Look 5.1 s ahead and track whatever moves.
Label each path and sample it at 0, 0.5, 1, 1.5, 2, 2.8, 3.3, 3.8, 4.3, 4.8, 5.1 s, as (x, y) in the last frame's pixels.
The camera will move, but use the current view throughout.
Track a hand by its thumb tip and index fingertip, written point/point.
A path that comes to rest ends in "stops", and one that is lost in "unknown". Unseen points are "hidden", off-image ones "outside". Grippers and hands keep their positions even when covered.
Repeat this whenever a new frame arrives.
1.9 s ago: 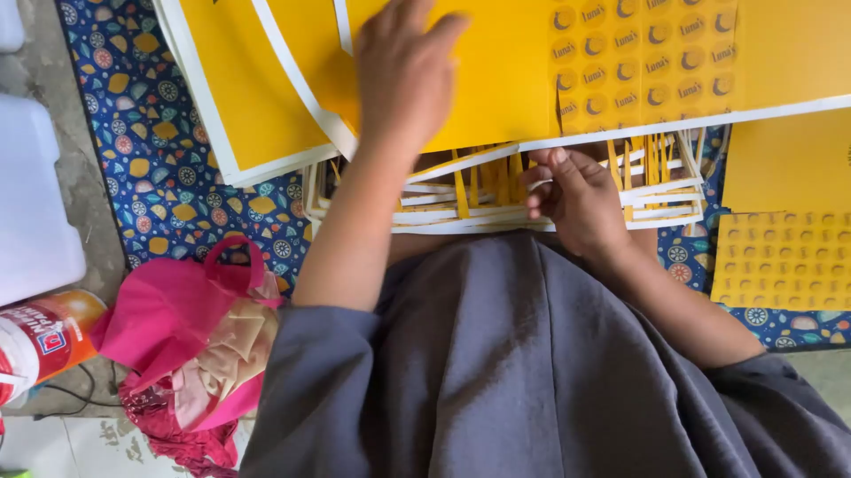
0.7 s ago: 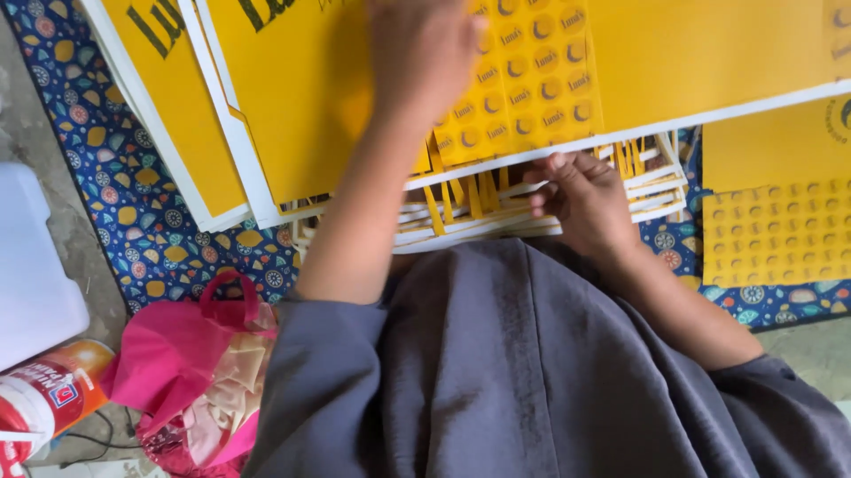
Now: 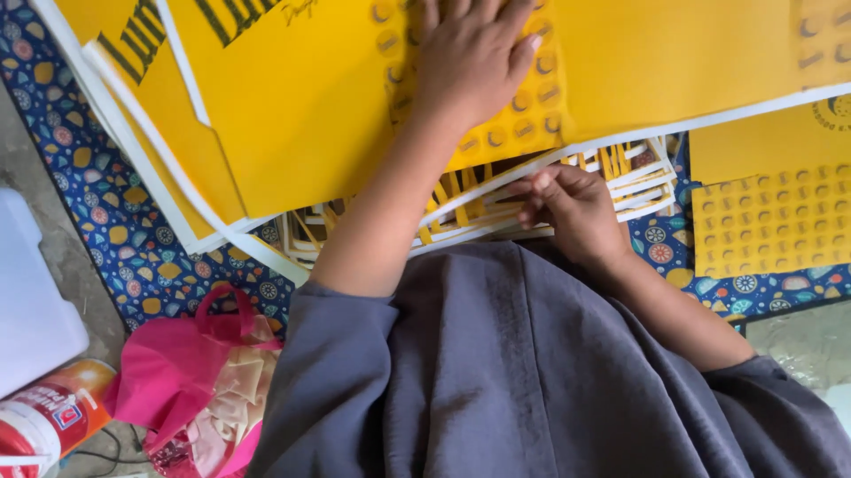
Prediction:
yellow Luna's printed box sheet: (558, 53) (521, 60) (462, 55) (446, 54) (424, 49) (424, 17) outside outside outside outside outside
long white paper trim strip: (539, 165) (546, 177) (487, 184) (552, 178) (557, 207) (594, 194) (630, 195) (645, 204) (697, 164) (738, 145) (731, 135)
left hand: (531, 34)/outside (496, 54)/outside (418, 84)/(432, 28) (608, 36)/outside (598, 31)/outside (646, 12)/outside (639, 17)/outside (625, 46)/outside (630, 75)/outside (624, 81)/outside (627, 98)/(658, 19)
right hand: (542, 178)/(529, 187) (555, 175)/(545, 185) (613, 174)/(593, 176) (641, 161)/(623, 170) (637, 188)/(622, 198) (726, 178)/(704, 164) (728, 175)/(709, 181) (757, 164)/(725, 144) (708, 149)/(697, 148) (748, 145)/(738, 151) (769, 120)/(738, 117)

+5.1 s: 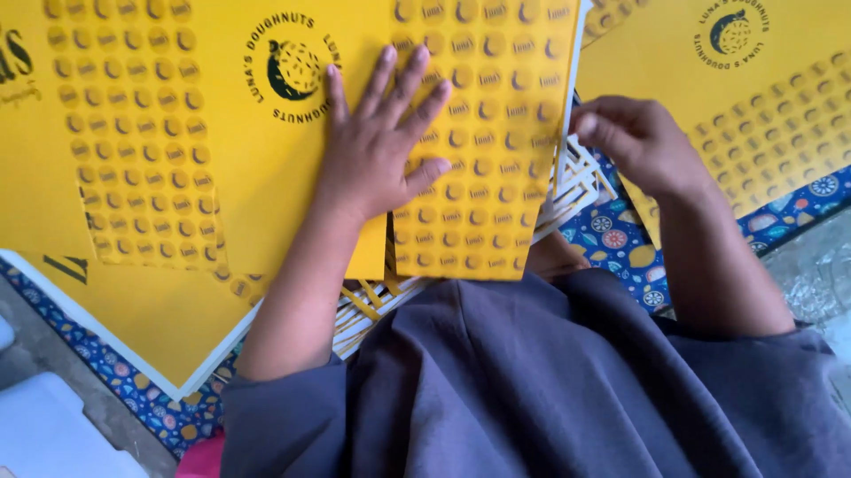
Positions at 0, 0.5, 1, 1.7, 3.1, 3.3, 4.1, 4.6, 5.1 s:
yellow Luna's printed box sheet: (246, 106) (241, 115) (246, 110) (243, 100) (422, 28) (598, 67) (642, 71) (652, 66) (701, 59)
long white paper trim strip: (565, 146) (558, 155) (557, 143) (577, 111) hidden hidden hidden hidden hidden
left hand: (453, 158)/(447, 82) (450, 178)/(447, 105) (451, 179)/(449, 106) (449, 170)/(448, 101) (552, 156)/(542, 82) (604, 152)/(593, 93) (638, 191)/(655, 153) (647, 192)/(663, 160) (565, 159)/(558, 93)
right hand: (582, 128)/(569, 123) (559, 128)/(564, 131) (605, 83)/(587, 78) outside (684, 115)/(682, 102) (756, 174)/(756, 168) (726, 213)/(736, 210) (716, 206)/(791, 202) (648, 116)/(698, 73)

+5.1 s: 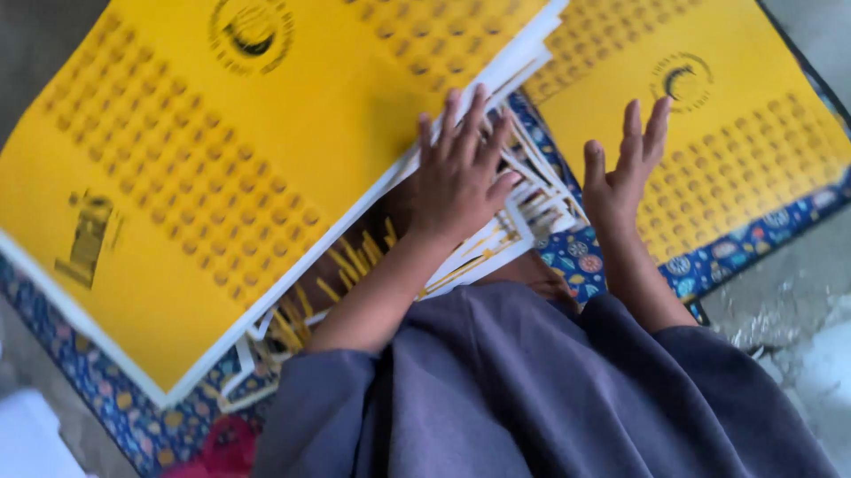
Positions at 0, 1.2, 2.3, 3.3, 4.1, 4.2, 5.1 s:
yellow Luna's printed box sheet: (233, 113) (233, 113) (241, 126) (326, 46) (329, 63) (327, 71) (368, 81)
long white paper trim strip: hidden (283, 292) (199, 309) (214, 267) (273, 303) (271, 307) (229, 314)
left hand: (520, 172)/(510, 110) (182, 375)/(154, 352) (61, 400)/(43, 404) (311, 345)/(310, 315) (123, 286)/(90, 283) (114, 295)/(83, 292) (97, 324)/(68, 308)
right hand: (593, 141)/(632, 106) (301, 290)/(270, 254) (246, 288)/(222, 275) (321, 195)/(286, 173) (297, 230)/(274, 209) (301, 223)/(271, 202) (209, 232)/(204, 178)

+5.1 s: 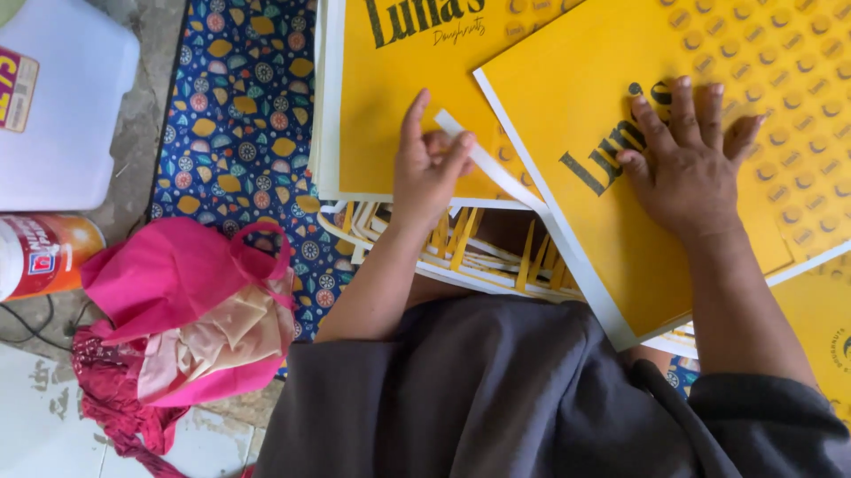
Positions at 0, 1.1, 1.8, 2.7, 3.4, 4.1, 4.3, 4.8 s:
yellow Luna's printed box sheet: (745, 133) (765, 151) (784, 152) (772, 150) (762, 160) (737, 170) (702, 163) (716, 172)
long white paper trim strip: (552, 226) (537, 235) (515, 247) (518, 222) (561, 208) (555, 212) (546, 206) (571, 225)
left hand: (468, 136)/(422, 89) (522, 203)/(497, 142) (501, 208)/(465, 153) (509, 225)/(470, 171) (560, 216)/(527, 160) (540, 212)/(503, 166) (522, 202)/(487, 160) (570, 219)/(544, 172)
right hand: (623, 151)/(640, 98) (613, 139)/(636, 94) (643, 145)/(663, 96) (645, 98)/(677, 60) (629, 143)/(637, 100) (630, 145)/(636, 101) (668, 156)/(683, 111) (638, 165)/(641, 122)

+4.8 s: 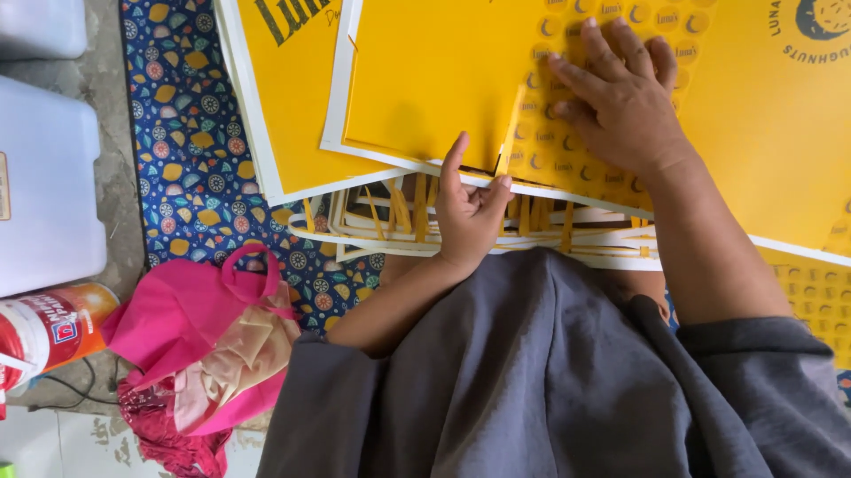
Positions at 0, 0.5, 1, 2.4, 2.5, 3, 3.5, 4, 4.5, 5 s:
yellow Luna's printed box sheet: (652, 93) (647, 80) (641, 79) (634, 72) (634, 73) (593, 57) (574, 52) (574, 45) (545, 31) (545, 8)
long white paper trim strip: (512, 186) (542, 213) (557, 181) (592, 181) (592, 185) (563, 196) (557, 197) (561, 218) (567, 237) (557, 245)
left hand: (503, 182)/(463, 140) (535, 219)/(522, 191) (560, 188)/(578, 183) (615, 128)/(636, 81) (613, 128)/(633, 81) (557, 122)/(572, 91) (683, 130)/(707, 68) (676, 134)/(693, 73) (617, 149)/(633, 93) (685, 141)/(712, 88)
right hand: (564, 107)/(555, 63) (551, 85)/(541, 40) (599, 201)/(585, 201) (625, 174)/(602, 187) (625, 179)/(602, 189) (716, 186)/(669, 189) (724, 193)/(692, 202) (718, 218)/(690, 233) (799, 223)/(771, 234) (737, 226)/(706, 239)

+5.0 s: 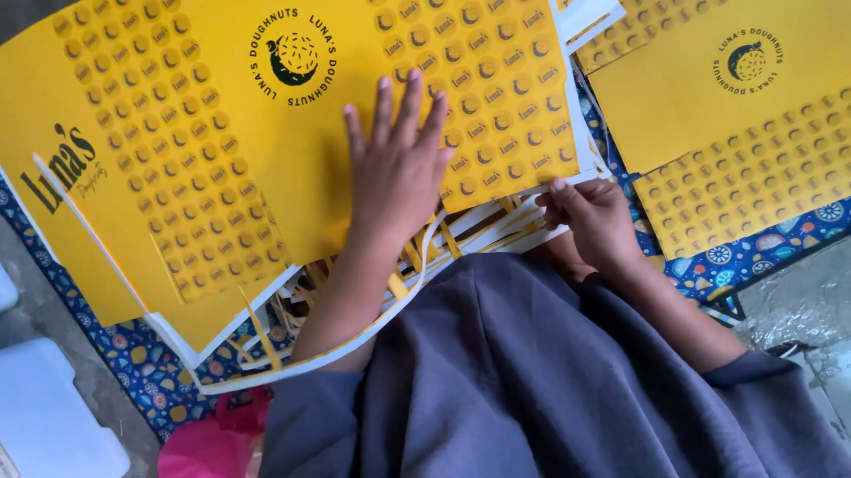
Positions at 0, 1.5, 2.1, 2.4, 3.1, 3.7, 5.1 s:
yellow Luna's printed box sheet: (253, 113) (244, 111) (251, 128) (250, 119) (255, 113) (246, 114) outside
long white paper trim strip: (419, 279) (435, 265) (563, 236) (561, 228) (567, 213) (578, 188) (356, 347)
left hand: (452, 146)/(442, 92) (455, 159)/(451, 104) (447, 210)/(447, 160) (446, 209)/(447, 159) (442, 212)/(448, 162) (443, 210)/(449, 161) (390, 199)/(368, 146)
right hand: (558, 181)/(545, 203) (592, 179)/(586, 183) (552, 108)/(547, 116) (549, 121)/(542, 127) (578, 105)/(573, 107) (629, 50)/(629, 50) (754, 94)/(769, 76)

